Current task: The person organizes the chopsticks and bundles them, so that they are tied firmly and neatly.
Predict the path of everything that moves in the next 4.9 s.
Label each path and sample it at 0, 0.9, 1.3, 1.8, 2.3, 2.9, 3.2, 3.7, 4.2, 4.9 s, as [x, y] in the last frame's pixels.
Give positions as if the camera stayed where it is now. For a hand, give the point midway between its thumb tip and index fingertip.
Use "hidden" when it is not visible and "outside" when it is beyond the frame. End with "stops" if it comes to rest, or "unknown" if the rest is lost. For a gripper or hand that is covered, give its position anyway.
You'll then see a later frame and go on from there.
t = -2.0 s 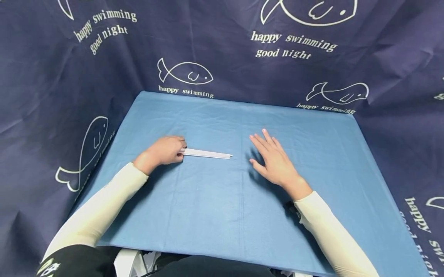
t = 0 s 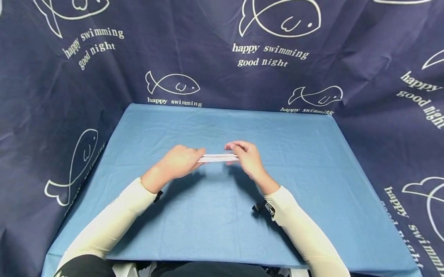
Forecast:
bunch of white chopsticks: [211, 158] [199, 157] [205, 155] [210, 151] [212, 151] [211, 151] [213, 151] [211, 155] stops
left hand: [205, 161] [215, 157] [209, 154] [199, 151] [201, 149] [198, 153] [193, 153] [193, 156] stops
right hand: [233, 146] [227, 148] [233, 143] [239, 140] [240, 140] [239, 141] [247, 138] [254, 153] [255, 154] [254, 147]

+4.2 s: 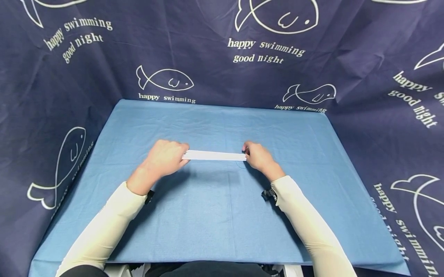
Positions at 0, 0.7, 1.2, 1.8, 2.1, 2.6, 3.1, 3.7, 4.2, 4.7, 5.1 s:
bunch of white chopsticks: [207, 155] [205, 154] [201, 152] [194, 141] [196, 139] [199, 145] [206, 154] [212, 159] [203, 147] stops
thin blue rubber band: hidden [243, 162] [234, 152] [227, 146] [228, 143] [229, 147] [237, 155] [241, 159] [235, 146] [233, 145] [230, 146]
left hand: [188, 156] [187, 156] [184, 155] [177, 149] [176, 147] [180, 152] [186, 158] [191, 163] [187, 157] stops
right hand: [250, 153] [250, 146] [246, 148] [240, 156] [236, 154] [238, 151] [241, 150] [248, 155] [251, 149] [248, 151] [241, 153]

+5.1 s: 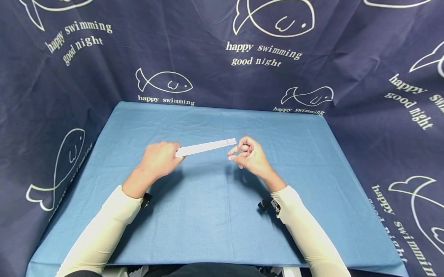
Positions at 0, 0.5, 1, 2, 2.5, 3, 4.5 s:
bunch of white chopsticks: [198, 148] [204, 154] [208, 159] [205, 149] [200, 144] [198, 141] [198, 151]
thin blue rubber band: [228, 147] [233, 155] [239, 158] [235, 149] [231, 142] [229, 142] [230, 151]
right hand: [240, 154] [246, 151] [248, 153] [252, 151] [248, 150] [242, 152] [241, 156]

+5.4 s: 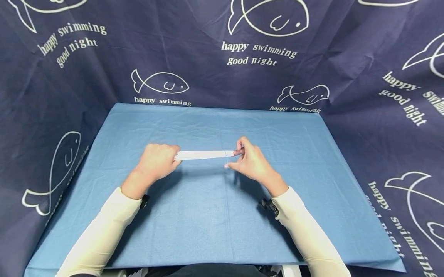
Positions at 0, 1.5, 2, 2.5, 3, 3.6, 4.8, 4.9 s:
bunch of white chopsticks: [197, 155] [196, 149] [200, 163] [206, 167] [200, 155] [204, 157] stops
thin blue rubber band: [226, 155] [227, 148] [230, 164] [233, 169] [232, 155] stops
left hand: [178, 160] [175, 156] [180, 164] [186, 166] [179, 158] stops

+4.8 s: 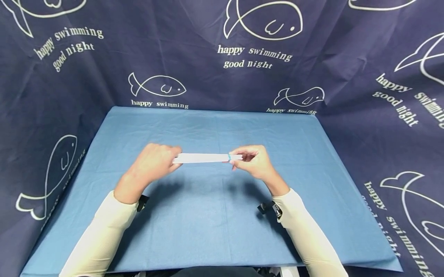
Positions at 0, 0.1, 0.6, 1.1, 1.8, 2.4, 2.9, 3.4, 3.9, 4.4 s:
thin blue rubber band: [230, 158] [229, 158] [227, 159] [226, 161] [222, 164] [221, 164] [220, 163] [216, 166] [214, 165] [213, 164]
left hand: [178, 159] [178, 160] [179, 160] [181, 161] [181, 163] [182, 164] [184, 163] [187, 163] [189, 162] [192, 162]
right hand: [236, 158] [235, 159] [234, 160] [232, 164] [228, 167] [226, 169] [225, 169] [221, 171] [220, 171] [218, 170]

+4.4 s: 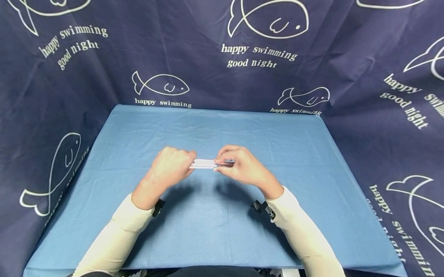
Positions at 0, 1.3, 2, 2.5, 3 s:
thin blue rubber band: [214, 165] [217, 160] [213, 157] [208, 158] [207, 161]
right hand: [219, 170] [227, 165] [234, 157] [228, 161] [227, 164]

